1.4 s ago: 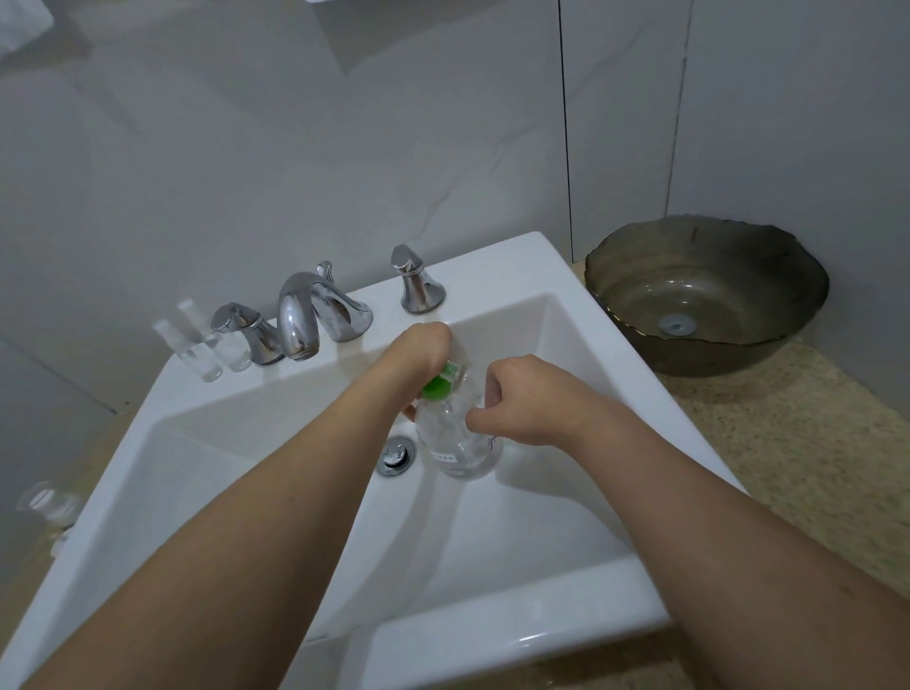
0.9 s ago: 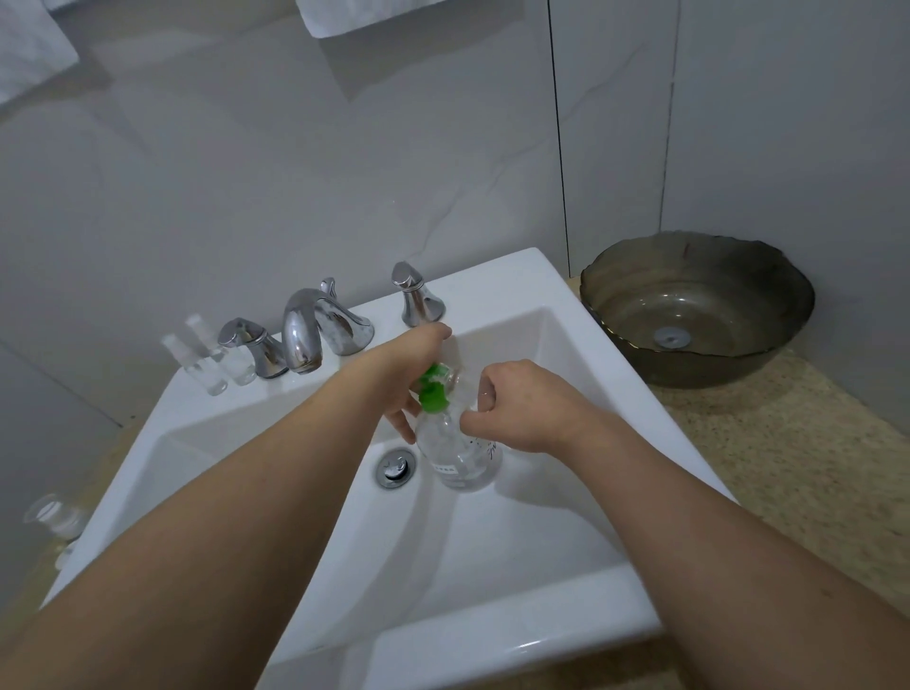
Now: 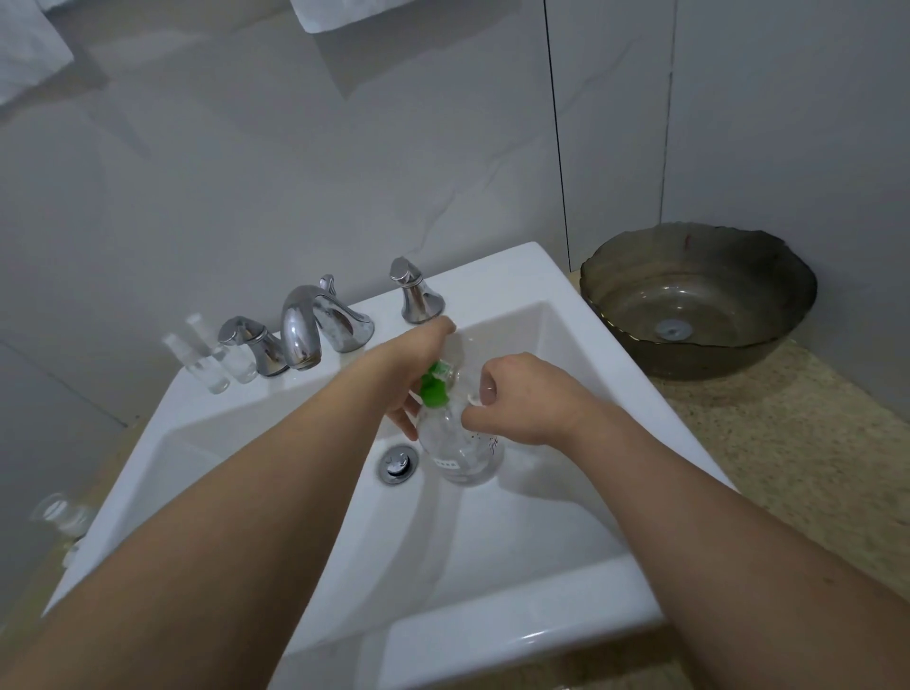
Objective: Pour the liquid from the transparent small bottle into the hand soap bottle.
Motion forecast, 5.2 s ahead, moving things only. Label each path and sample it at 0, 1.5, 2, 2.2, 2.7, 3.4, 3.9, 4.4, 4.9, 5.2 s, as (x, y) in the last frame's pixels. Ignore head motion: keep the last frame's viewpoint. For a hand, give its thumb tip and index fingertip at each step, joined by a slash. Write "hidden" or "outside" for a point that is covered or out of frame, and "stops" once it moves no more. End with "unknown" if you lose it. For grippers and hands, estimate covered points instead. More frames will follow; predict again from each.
left hand: (450, 336)/(449, 376) (452, 341)/(452, 372) (443, 362)/(451, 380) (443, 364)/(452, 380) (437, 331)/(453, 363) (456, 340)/(467, 376) (452, 316)/(453, 364) (453, 345)/(466, 371) (458, 319)/(458, 365) (460, 331)/(460, 380)

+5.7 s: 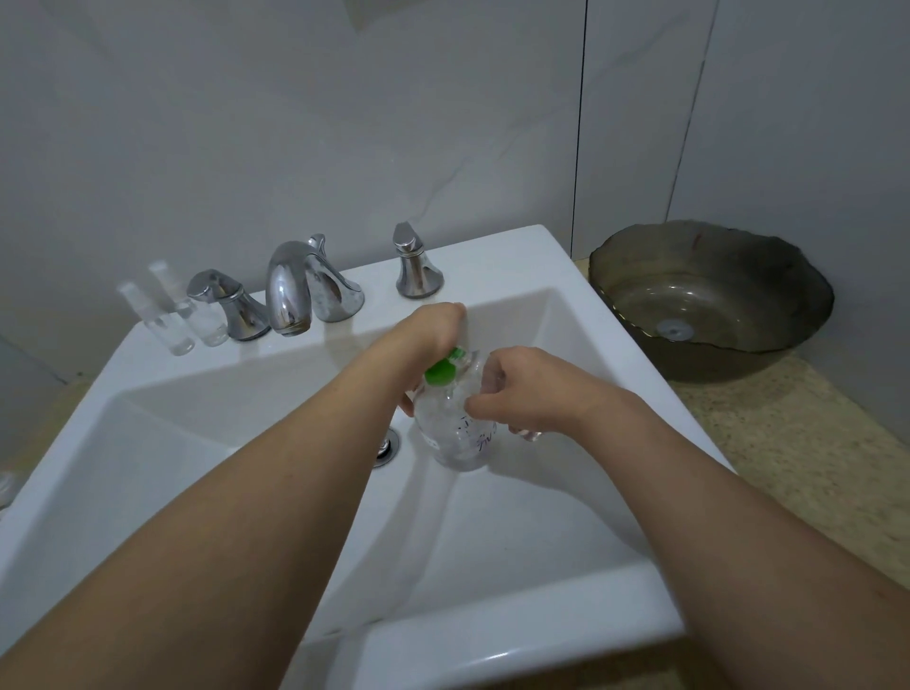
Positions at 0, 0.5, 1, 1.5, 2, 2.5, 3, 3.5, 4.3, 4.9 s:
left hand: (452, 312)/(452, 349) (468, 309)/(448, 354) (444, 317)/(453, 352) (463, 287)/(451, 352) (444, 317)/(449, 352) (455, 292)/(444, 350) (441, 329)/(454, 353) (451, 320)/(454, 356) (443, 324)/(455, 350) (463, 295)/(449, 350)
right hand: (471, 406)/(487, 398) (469, 418)/(485, 379) (492, 417)/(498, 406) (472, 403)/(489, 386) (484, 417)/(496, 402) (475, 407)/(485, 388) (487, 417)/(494, 400) (483, 413)/(490, 399) (486, 416)/(495, 400) (476, 405)/(487, 391)

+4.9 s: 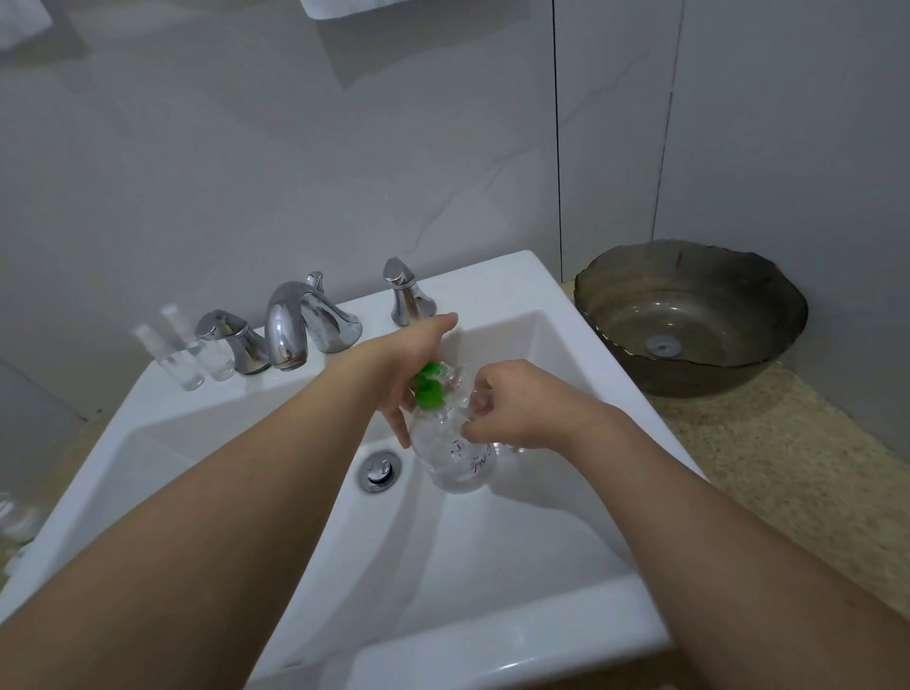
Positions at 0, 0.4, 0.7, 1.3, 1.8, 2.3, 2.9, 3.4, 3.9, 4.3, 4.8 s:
left hand: (453, 322)/(445, 374) (443, 340)/(449, 376) (439, 345)/(447, 383) (442, 343)/(449, 380) (443, 345)/(448, 381) (443, 317)/(441, 378) (442, 338)/(447, 384) (450, 321)/(445, 376) (445, 350)/(455, 388) (448, 323)/(441, 375) (441, 341)/(448, 377)

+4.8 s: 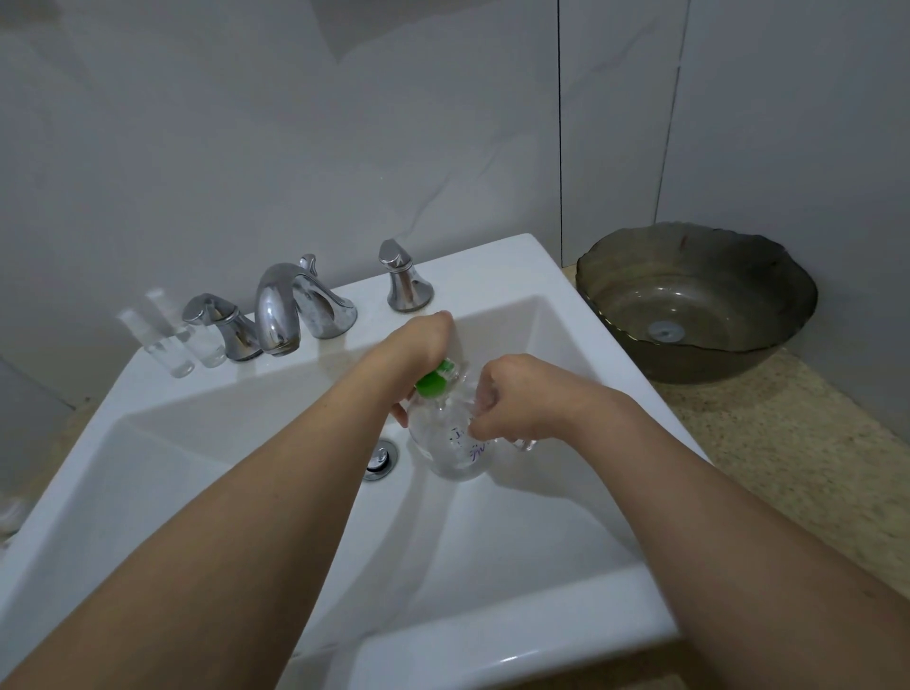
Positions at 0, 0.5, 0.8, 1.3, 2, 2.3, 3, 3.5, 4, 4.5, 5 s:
left hand: (439, 326)/(446, 364) (463, 294)/(440, 359) (441, 324)/(444, 367) (441, 333)/(449, 370) (439, 328)/(449, 364) (438, 328)/(448, 361) (446, 325)/(447, 366) (441, 328)/(444, 364) (449, 307)/(444, 361) (435, 328)/(447, 359) (439, 290)/(437, 357)

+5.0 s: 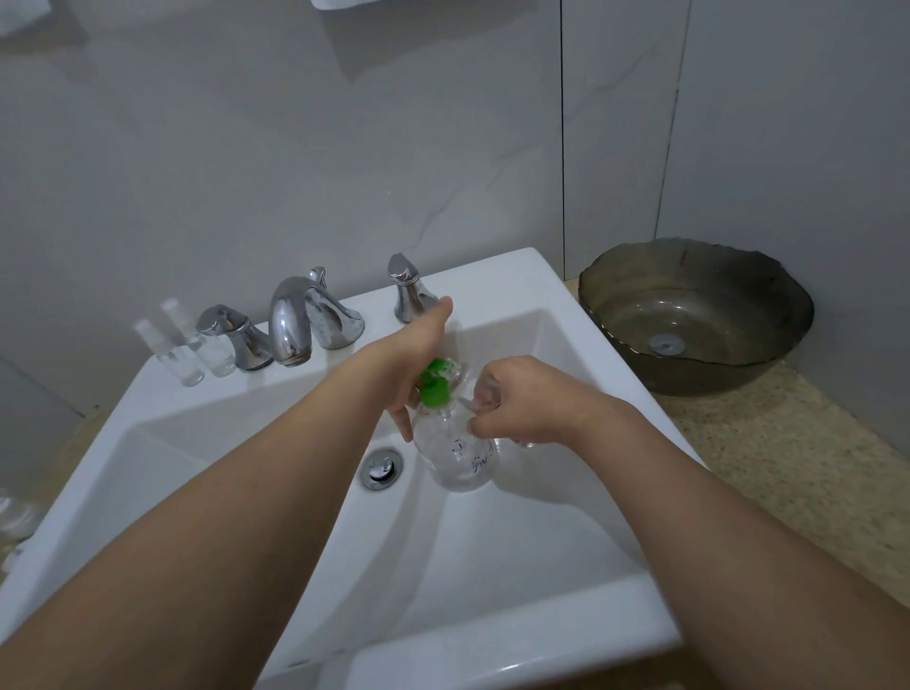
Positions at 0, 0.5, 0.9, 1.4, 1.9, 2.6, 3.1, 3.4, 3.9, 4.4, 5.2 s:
left hand: (445, 303)/(442, 367) (437, 356)/(448, 372) (449, 321)/(447, 368) (439, 340)/(451, 371) (451, 339)/(450, 376) (448, 333)/(451, 370) (457, 330)/(450, 373) (458, 326)/(451, 378) (442, 340)/(451, 375) (463, 324)/(455, 373) (448, 336)/(452, 376)

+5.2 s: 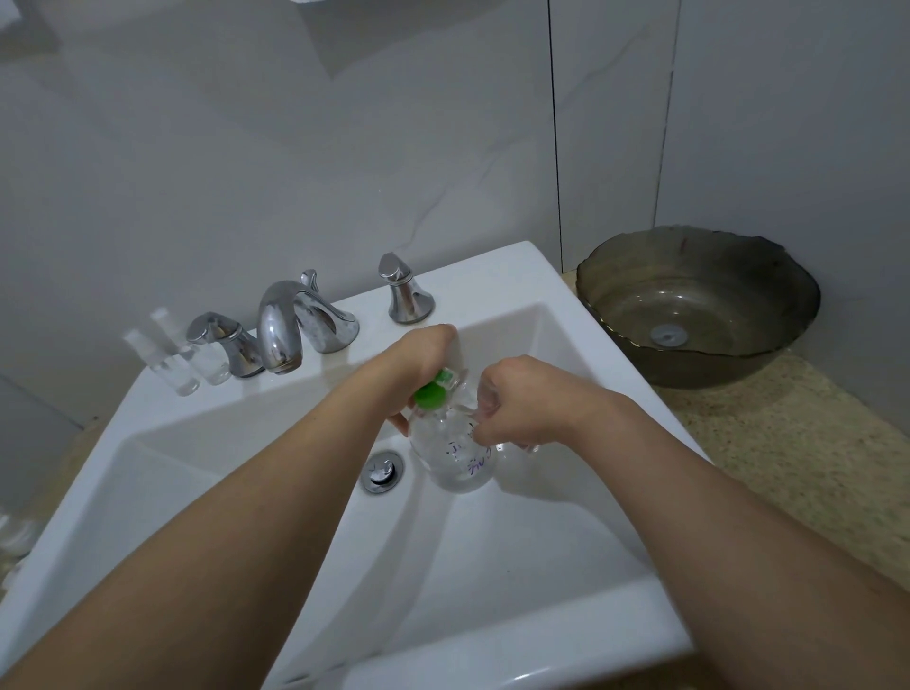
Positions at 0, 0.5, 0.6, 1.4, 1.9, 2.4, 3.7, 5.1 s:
left hand: (445, 336)/(450, 376) (461, 333)/(453, 377) (453, 336)/(447, 372) (443, 313)/(447, 371) (446, 327)/(447, 369) (446, 327)/(447, 374) (455, 307)/(442, 369) (442, 327)/(444, 373)

